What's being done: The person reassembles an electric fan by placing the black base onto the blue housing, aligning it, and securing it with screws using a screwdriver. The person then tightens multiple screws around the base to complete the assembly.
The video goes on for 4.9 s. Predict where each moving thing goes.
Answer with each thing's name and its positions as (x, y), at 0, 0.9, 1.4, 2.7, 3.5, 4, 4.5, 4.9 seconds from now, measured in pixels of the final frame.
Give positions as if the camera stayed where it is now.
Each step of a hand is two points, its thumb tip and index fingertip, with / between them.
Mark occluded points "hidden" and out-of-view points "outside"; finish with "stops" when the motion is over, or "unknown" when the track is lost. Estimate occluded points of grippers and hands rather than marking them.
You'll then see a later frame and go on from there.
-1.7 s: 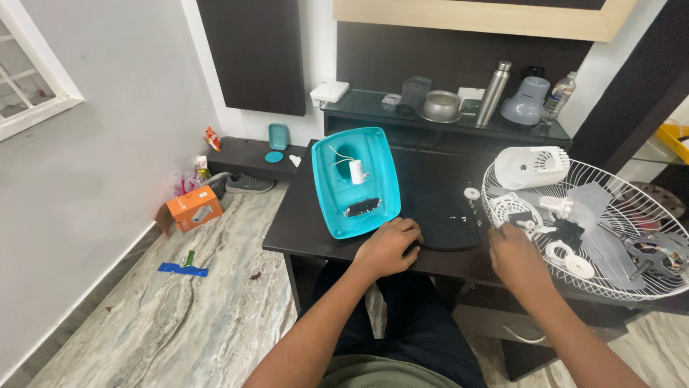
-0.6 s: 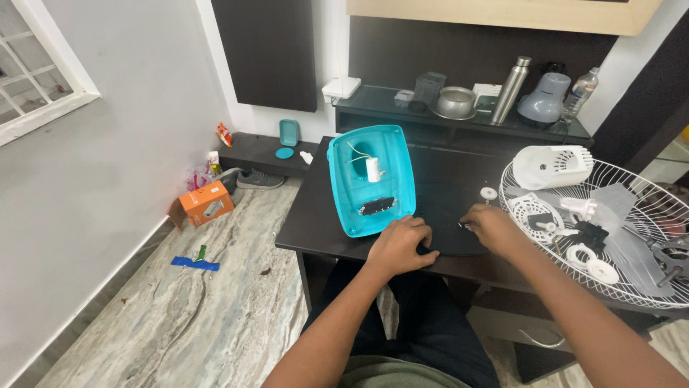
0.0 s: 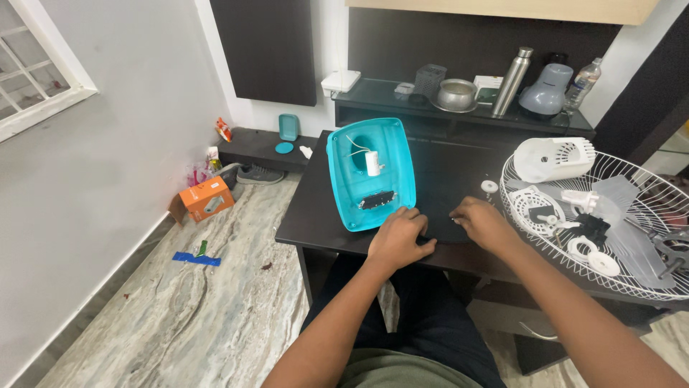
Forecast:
small silver screw: hidden (452, 218) (452, 218) (484, 203) hidden hidden hidden hidden
small silver screw: (457, 209) (457, 209) (457, 209) (457, 209) (457, 209) (459, 202) (461, 197) (462, 194)
left hand: (433, 245)/(418, 237) (432, 240)/(419, 234) (431, 239)/(418, 233) (432, 239)/(417, 234) (437, 235)/(428, 228) (449, 212)/(453, 211) (446, 211)/(454, 201) (455, 196)/(461, 193)
right hand: (457, 220)/(452, 215) (502, 216)/(495, 212) (490, 220)/(487, 218) (487, 208)/(485, 203) (502, 226)/(496, 220) (504, 225)/(499, 219) (492, 219)/(491, 212) (476, 212)/(475, 198)

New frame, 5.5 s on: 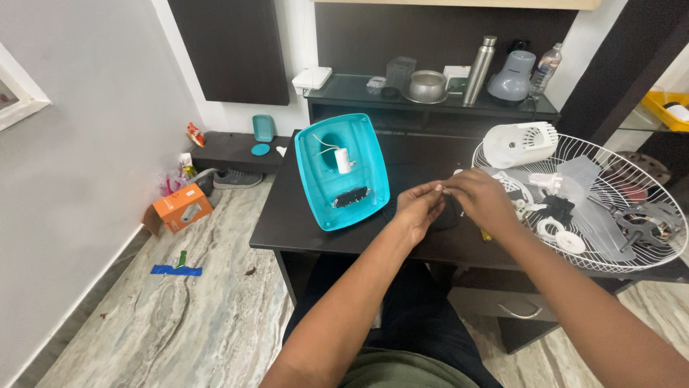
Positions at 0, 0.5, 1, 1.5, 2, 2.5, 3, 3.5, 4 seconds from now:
teal plastic fan housing: (342, 171) (342, 171) (342, 171) (342, 171) (341, 183) (338, 177) (340, 172) (331, 152) (321, 161)
black vented base plate: (422, 181) (422, 181) (422, 181) (427, 193) (387, 275) (358, 203) (350, 177) (342, 165) (344, 164)
small silver screw: (441, 188) (462, 187) hidden hidden hidden hidden hidden hidden hidden
left hand: (441, 187)/(442, 185) (439, 225)/(439, 214) (440, 231)/(438, 224) (418, 221)/(419, 210) (311, 214)/(292, 172) (295, 207)/(307, 178) (325, 191)/(331, 179) (333, 172)/(329, 176) (321, 180)/(322, 181)
right hand: (449, 193)/(445, 184) (467, 193)/(465, 186) (469, 207)/(467, 203) (442, 216)/(443, 202) (416, 282)/(405, 271) (445, 199)/(427, 178) (399, 140)/(379, 125) (404, 141)/(416, 103) (401, 204)/(405, 188)

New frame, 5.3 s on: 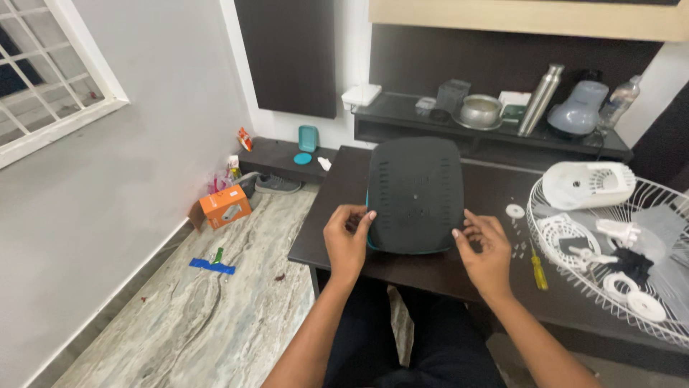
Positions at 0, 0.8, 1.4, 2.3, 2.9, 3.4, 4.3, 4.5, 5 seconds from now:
teal plastic fan housing: (368, 205) (369, 188) (371, 181) (368, 170) (375, 172) (376, 177) (429, 200) stops
black vented base plate: (416, 195) (412, 198) (415, 198) (411, 207) (416, 207) (418, 207) (434, 229) stops
left hand: (373, 213)/(366, 212) (368, 212)/(361, 208) (372, 213)/(370, 199) (374, 177)/(369, 165) (386, 169)/(375, 162) (405, 199)/(378, 175) (407, 240)/(396, 211) stops
right hand: (456, 234)/(463, 212) (454, 235)/(458, 217) (455, 229)/(455, 216) (452, 229)/(448, 222) (451, 225)/(448, 218) (455, 231)/(454, 220) (448, 236)/(468, 205) (456, 233)/(465, 189) (465, 230)/(465, 194)

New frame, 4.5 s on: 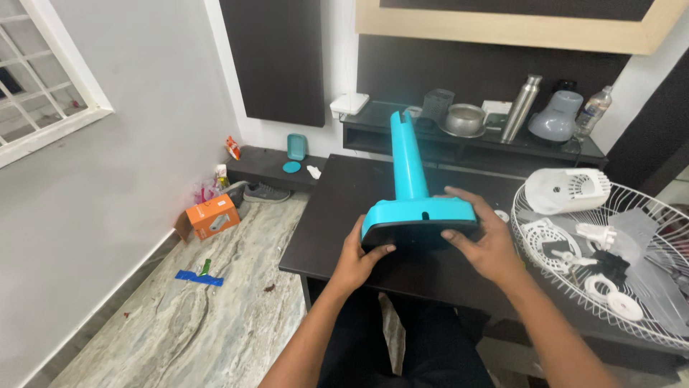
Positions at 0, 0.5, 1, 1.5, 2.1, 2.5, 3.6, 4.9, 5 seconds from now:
teal plastic fan housing: (416, 205) (417, 204) (422, 197) (419, 179) (408, 165) (397, 160) (366, 194) (361, 195) (360, 195)
black vented base plate: (420, 235) (420, 234) (427, 231) (421, 222) (419, 212) (420, 210) (411, 204) stops
left hand: (394, 248)/(382, 217) (397, 245)/(385, 218) (398, 215)/(396, 191) (394, 227)/(383, 196) (391, 246)/(379, 211) (399, 259)/(382, 213) (396, 256)/(380, 218) (396, 243)/(383, 220) (397, 245)/(384, 219)
right hand: (441, 237)/(448, 194) (449, 234)/(448, 199) (451, 229)/(453, 196) (436, 244)/(443, 225) (440, 244)/(449, 226) (449, 243)/(464, 219) (509, 267)/(507, 257) (449, 236)/(441, 244) (450, 235)/(441, 242)

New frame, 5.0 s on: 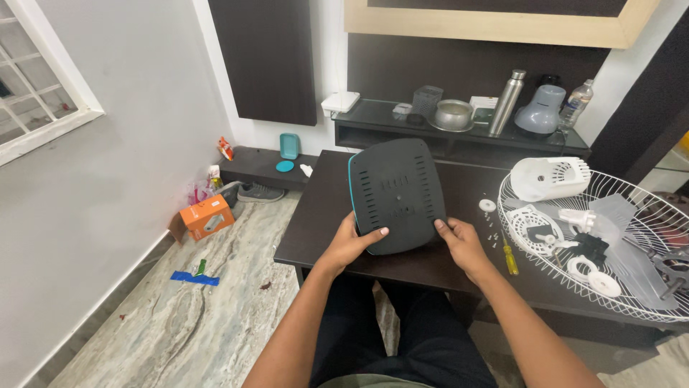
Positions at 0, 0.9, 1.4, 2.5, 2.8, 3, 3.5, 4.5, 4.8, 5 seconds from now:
teal plastic fan housing: (351, 185) (357, 169) stops
black vented base plate: (398, 196) (396, 179) (397, 179) (399, 184) stops
yellow-handled screwdriver: (509, 258) (509, 258) (509, 258) (509, 258) (509, 258) (509, 258) (509, 258) (509, 258) (505, 251) (494, 250)
left hand: (386, 231)/(374, 207) (396, 219)/(375, 194) (396, 220)/(376, 194) (396, 224)/(375, 194) (394, 224)/(377, 196) stops
right hand: (436, 221)/(429, 228) (450, 236)/(438, 221) (477, 226)/(473, 212) (411, 243)/(410, 236) (404, 236)/(405, 230) (404, 237)/(405, 231) (402, 237)/(403, 232) (449, 239)/(460, 235) (501, 266)/(507, 269) (511, 267)/(514, 263)

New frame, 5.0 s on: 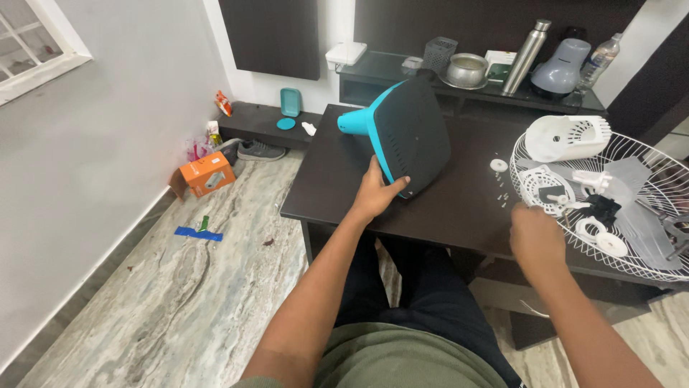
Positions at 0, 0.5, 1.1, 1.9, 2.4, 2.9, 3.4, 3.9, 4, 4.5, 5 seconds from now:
yellow-handled screwdriver: (505, 208) (477, 204) (437, 199) (440, 199) (439, 202) (439, 200) stops
right hand: (519, 226)/(523, 222) (532, 227)/(541, 215) (433, 207)/(431, 197) (431, 204)/(429, 195) (433, 207)/(429, 196) (431, 206)/(428, 195) (427, 204)/(433, 198) (427, 201)/(438, 199) (426, 201)/(435, 193) (433, 206)/(437, 193) (430, 203)/(442, 200)

